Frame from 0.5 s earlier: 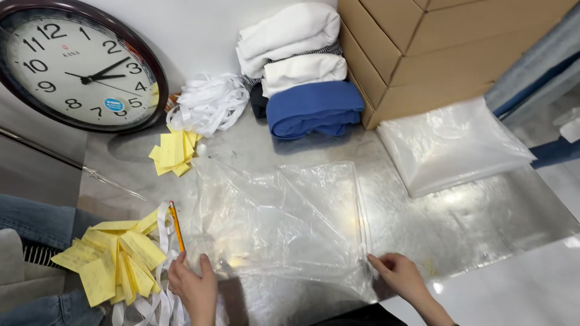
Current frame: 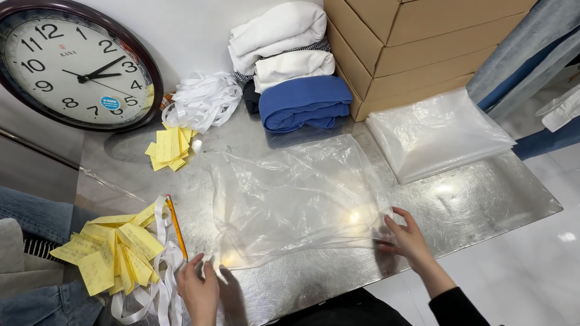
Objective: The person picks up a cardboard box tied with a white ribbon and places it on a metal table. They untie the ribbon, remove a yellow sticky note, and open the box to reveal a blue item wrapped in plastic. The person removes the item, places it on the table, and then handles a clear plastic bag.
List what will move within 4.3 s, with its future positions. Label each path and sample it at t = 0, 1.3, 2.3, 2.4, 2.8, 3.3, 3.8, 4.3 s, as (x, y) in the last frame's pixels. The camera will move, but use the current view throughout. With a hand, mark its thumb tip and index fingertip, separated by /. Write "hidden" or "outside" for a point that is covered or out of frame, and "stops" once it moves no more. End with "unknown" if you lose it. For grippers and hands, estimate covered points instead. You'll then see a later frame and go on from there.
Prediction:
clear plastic bag: (295, 201) (272, 232) (291, 215) (294, 214) (300, 201) (299, 214) (298, 227) (298, 230)
left hand: (208, 263)/(205, 256) (226, 277)/(229, 281) (255, 226)/(240, 205) (264, 205)/(252, 184) (243, 187)/(228, 173) (314, 232)/(301, 204) (258, 280)/(242, 255) (372, 278)/(372, 252)
right hand: (386, 220)/(389, 213) (227, 159)/(227, 155) (257, 213)/(241, 197) (268, 204)/(255, 186) (336, 159)/(335, 142) (303, 239)/(299, 214) (376, 243)/(376, 220) (427, 254)/(417, 248)

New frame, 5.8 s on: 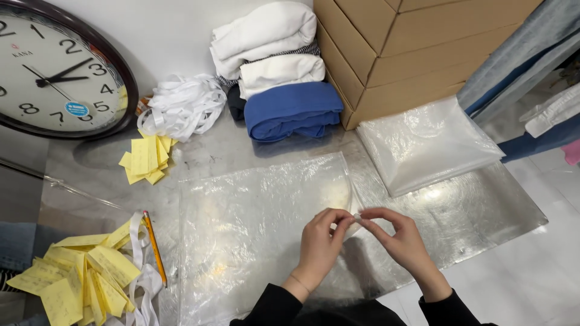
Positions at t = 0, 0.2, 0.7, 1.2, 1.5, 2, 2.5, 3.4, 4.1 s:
clear plastic bag: (265, 235) (260, 238) (252, 245) (276, 246) (270, 198) (306, 219) (302, 267) (297, 245) (296, 238)
left hand: (352, 221)/(353, 222) (337, 206)/(342, 210) (305, 193)/(311, 197) (192, 201)/(202, 201) (183, 142)/(193, 145) (191, 275)/(197, 273) (216, 286)/(223, 289) (235, 247)/(217, 238) (333, 226)/(332, 204)
right hand: (361, 223)/(360, 215) (350, 208)/(343, 204) (367, 213)/(361, 209) (401, 204)/(392, 199) (363, 175)/(356, 171) (425, 246)/(409, 239) (390, 266)/(385, 267) (344, 199)/(352, 207) (381, 237)/(373, 235)

